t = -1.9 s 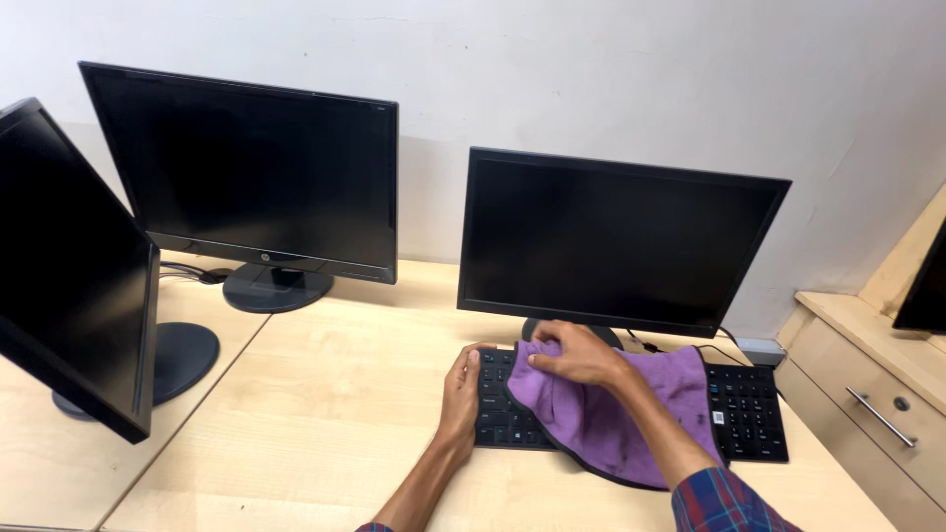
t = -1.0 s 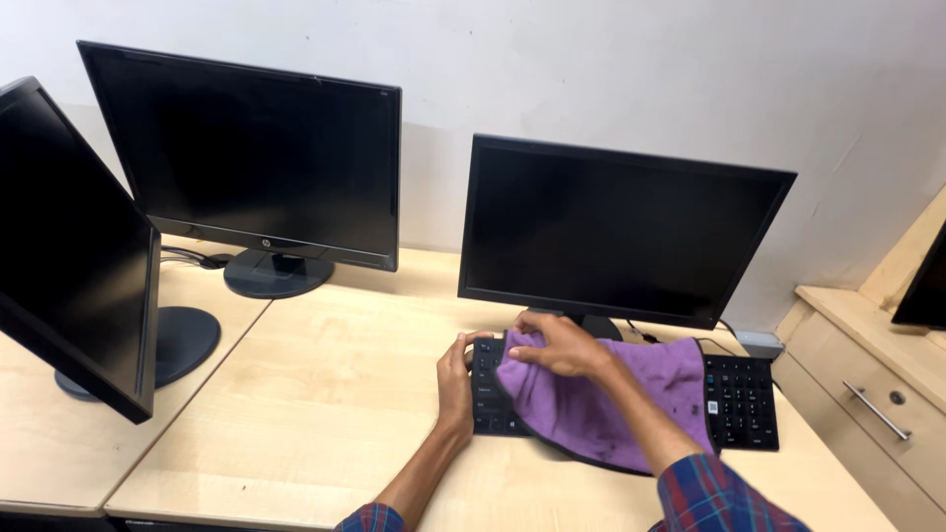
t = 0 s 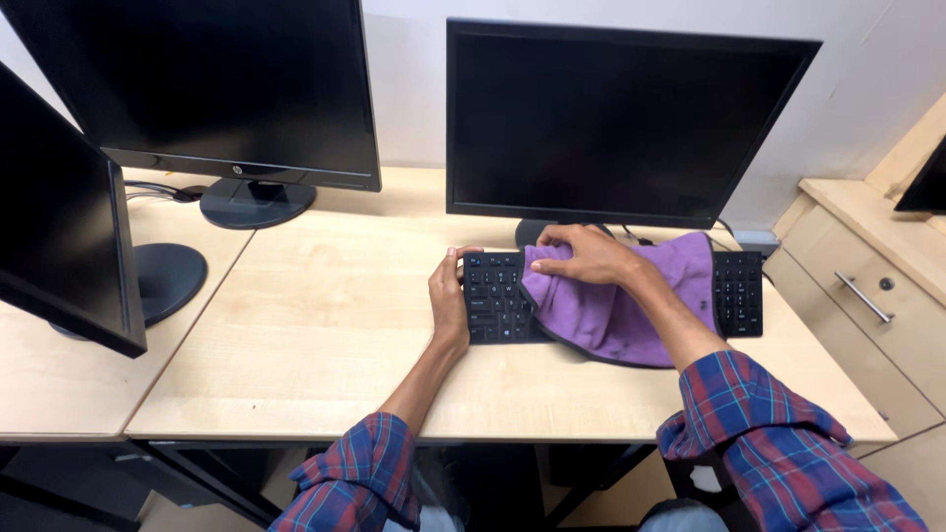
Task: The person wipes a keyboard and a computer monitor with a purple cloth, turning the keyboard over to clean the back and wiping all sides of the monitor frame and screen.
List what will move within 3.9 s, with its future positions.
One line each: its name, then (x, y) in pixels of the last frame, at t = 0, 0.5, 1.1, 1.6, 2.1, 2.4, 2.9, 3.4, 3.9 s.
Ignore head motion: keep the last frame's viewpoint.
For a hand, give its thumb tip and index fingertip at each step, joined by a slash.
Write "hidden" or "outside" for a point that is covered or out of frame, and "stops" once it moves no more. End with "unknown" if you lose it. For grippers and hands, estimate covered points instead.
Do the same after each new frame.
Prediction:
purple cloth: (624, 301) (598, 300) (602, 300) (633, 296) (600, 300) (640, 304) (713, 304) (647, 288) (721, 298)
right hand: (533, 269)/(541, 250) (471, 270)/(499, 259) (490, 269)/(513, 252) (528, 262)/(546, 250) (477, 256)/(498, 255) (556, 258)/(560, 254) (658, 250)/(664, 235) (515, 251)/(528, 248) (668, 255)/(674, 248)

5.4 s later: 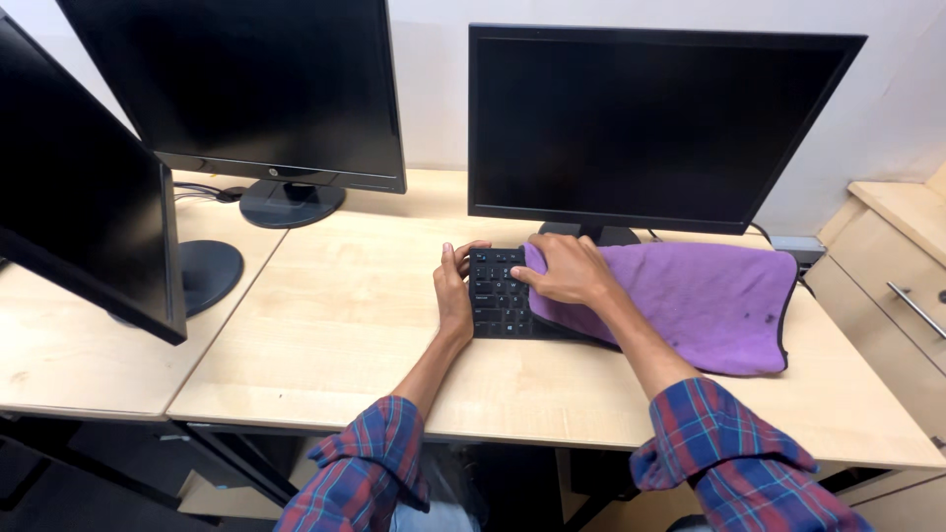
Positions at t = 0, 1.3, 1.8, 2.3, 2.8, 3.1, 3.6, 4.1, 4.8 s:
black keyboard: (628, 296) (654, 292) (653, 293) (655, 294) (656, 288) (657, 287) (655, 287) (646, 284) (644, 287)
purple cloth: (668, 300) (633, 294) (637, 295) (631, 297) (641, 298) (648, 299) (646, 300) (633, 300) (710, 312)
left hand: (444, 245)/(488, 248) (511, 234)/(531, 232) (503, 232)/(539, 236) (515, 234)/(541, 235) (514, 229)/(535, 221) (511, 230)/(533, 223) (511, 227)/(534, 222) (501, 229)/(525, 224) (498, 228)/(525, 232)
right hand: (511, 274)/(531, 250) (511, 259)/(507, 226) (535, 289)/(519, 253) (530, 330)/(522, 303) (548, 256)/(540, 270) (558, 284)/(546, 265) (550, 288)/(547, 248) (567, 320)/(551, 302) (654, 256)/(657, 237)

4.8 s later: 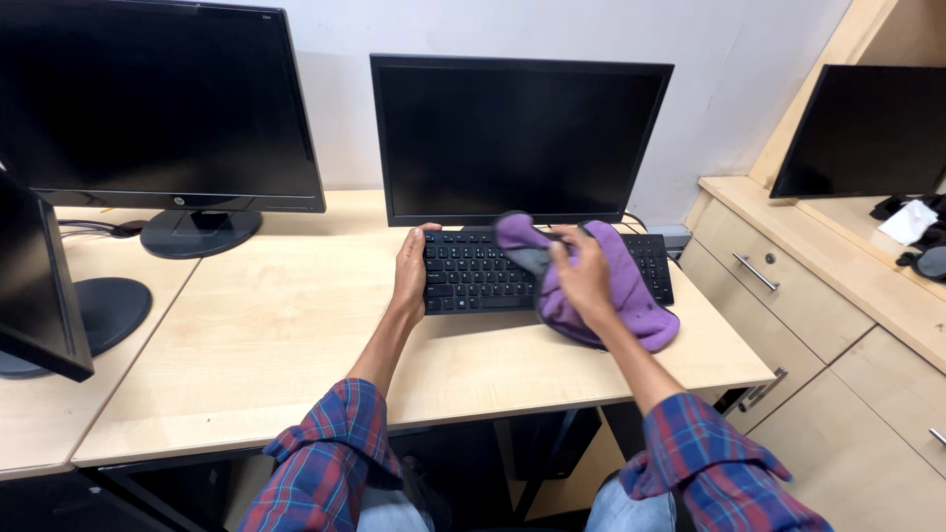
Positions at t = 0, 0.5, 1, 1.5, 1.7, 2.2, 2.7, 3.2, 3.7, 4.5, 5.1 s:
purple cloth: (599, 285) (597, 291) (562, 290) (568, 292) (573, 293) (608, 309) (657, 331) (570, 333) (666, 354) (558, 376) (669, 367)
right hand: (552, 243)/(553, 227) (504, 282)/(504, 249) (486, 306)/(443, 281) (495, 303)/(455, 281) (498, 303)/(461, 278) (523, 295)/(510, 266) (560, 287)/(562, 279) (467, 306)/(445, 294) (590, 292)/(577, 287) (479, 306)/(459, 296) (651, 291)/(646, 279)

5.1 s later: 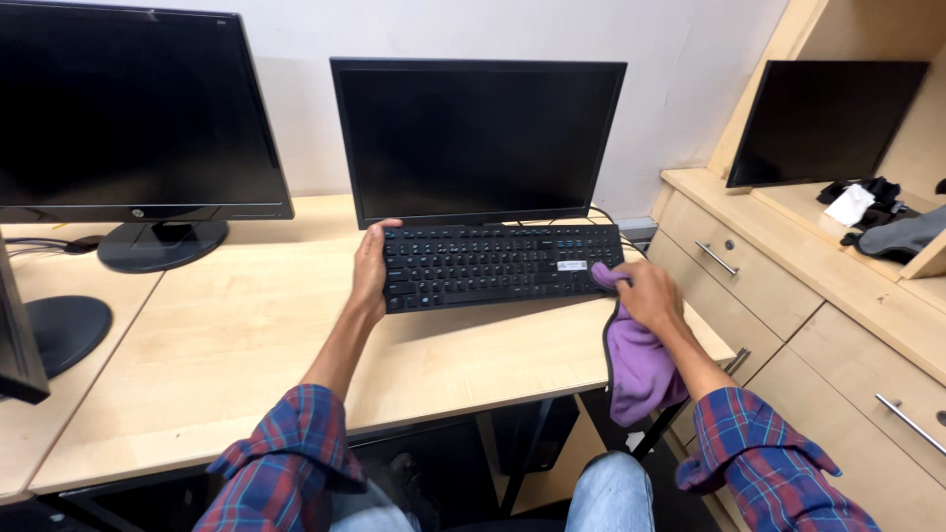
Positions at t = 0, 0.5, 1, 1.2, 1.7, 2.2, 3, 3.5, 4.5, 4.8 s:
black keyboard: (506, 266) (500, 269) (502, 270) (504, 271) (498, 274) (505, 267) (510, 265) (523, 281) (521, 270) (532, 272)
purple cloth: (640, 355) (621, 351) (522, 359) (508, 367) (600, 345) (576, 332) (502, 318) (510, 335) (513, 324) (514, 325)
left hand: (376, 225)/(401, 225) (369, 236)/(394, 235) (370, 237)/(394, 236) (372, 238)/(396, 236) (368, 238)/(392, 237) (373, 234)/(398, 236) (371, 230)/(395, 243) (369, 225)/(395, 251) (609, 480)/(616, 485) (436, 211)/(440, 217)
right hand: (619, 282)/(615, 271) (570, 282)/(582, 269) (429, 297)/(436, 267) (412, 332)/(400, 290) (579, 276)/(579, 250) (527, 256)/(528, 226) (458, 208)/(460, 214) (451, 260)/(463, 229) (454, 245)/(464, 222) (464, 250)/(465, 223)

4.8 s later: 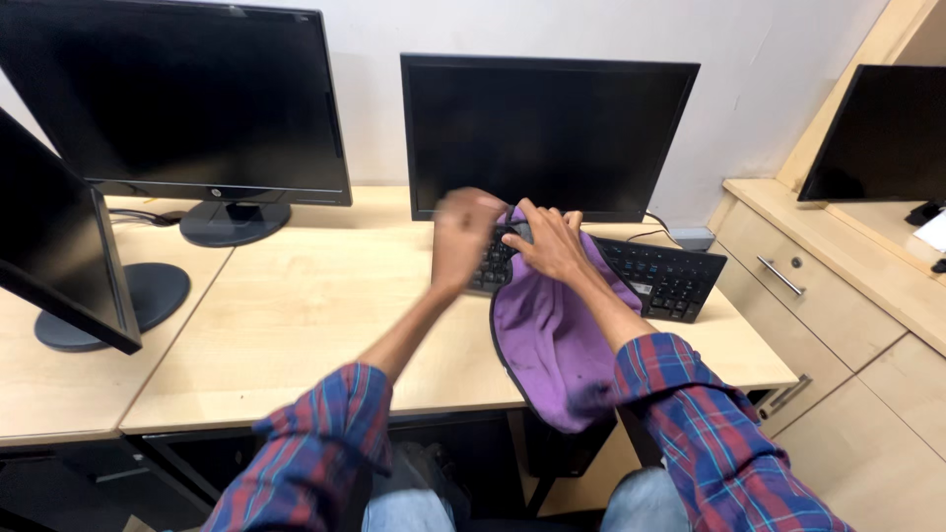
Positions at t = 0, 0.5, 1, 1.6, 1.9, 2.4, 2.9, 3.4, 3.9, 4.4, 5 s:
black keyboard: (582, 272) (554, 273) (546, 284) (540, 280) (542, 280) (543, 280) (535, 282) (531, 281) (528, 283) (543, 273) (509, 269)
purple cloth: (559, 325) (553, 340) (559, 342) (567, 355) (527, 362) (512, 347) (516, 351) (568, 342) (598, 338) (598, 334) (592, 340)
left hand: (490, 205)/(493, 212) (419, 229)/(441, 239) (405, 242)/(440, 237) (400, 248)/(434, 247) (398, 250)/(431, 251) (400, 250)/(437, 242) (427, 256)/(431, 242) (425, 255)/(424, 238) (422, 247)/(431, 244) (512, 283)/(484, 258) (508, 276)/(495, 241)
right hand: (512, 247)/(516, 219) (513, 276)/(505, 257) (558, 260)/(567, 254) (487, 308)/(488, 288) (455, 309)/(454, 293) (452, 254)/(462, 243) (471, 254)/(476, 244) (552, 238)/(555, 230) (619, 229)/(624, 236) (629, 221)/(633, 224) (605, 214)/(610, 212)

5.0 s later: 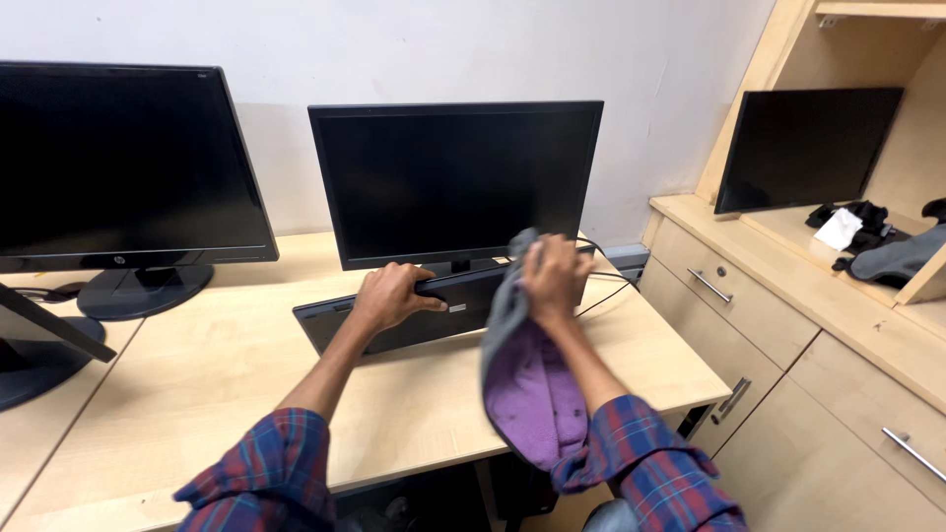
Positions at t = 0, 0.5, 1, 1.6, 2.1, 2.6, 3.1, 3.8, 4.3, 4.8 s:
black keyboard: (448, 306) (447, 301) (463, 291) (530, 331) (518, 320) (486, 330) (464, 341) (433, 338) (389, 365) (384, 365)
purple cloth: (535, 369) (564, 362) (563, 357) (580, 385) (583, 375) (614, 328) (484, 351) (657, 348) (628, 329) (539, 321)
left hand: (447, 314)/(432, 278) (445, 312)/(427, 287) (444, 317)/(431, 293) (381, 315)/(377, 326) (354, 305)/(385, 311) (337, 302)/(375, 310) (312, 313)/(345, 320) (291, 305)/(324, 315) (250, 325)/(264, 350) (335, 258)/(315, 254)
right hand: (534, 244)/(540, 242) (562, 245)/(556, 242) (578, 272)/(565, 278) (639, 264)/(633, 275) (678, 251)/(663, 245) (513, 276)/(519, 270) (357, 362)/(353, 322) (584, 302)/(589, 299) (595, 250)/(593, 247) (492, 258)/(493, 247)

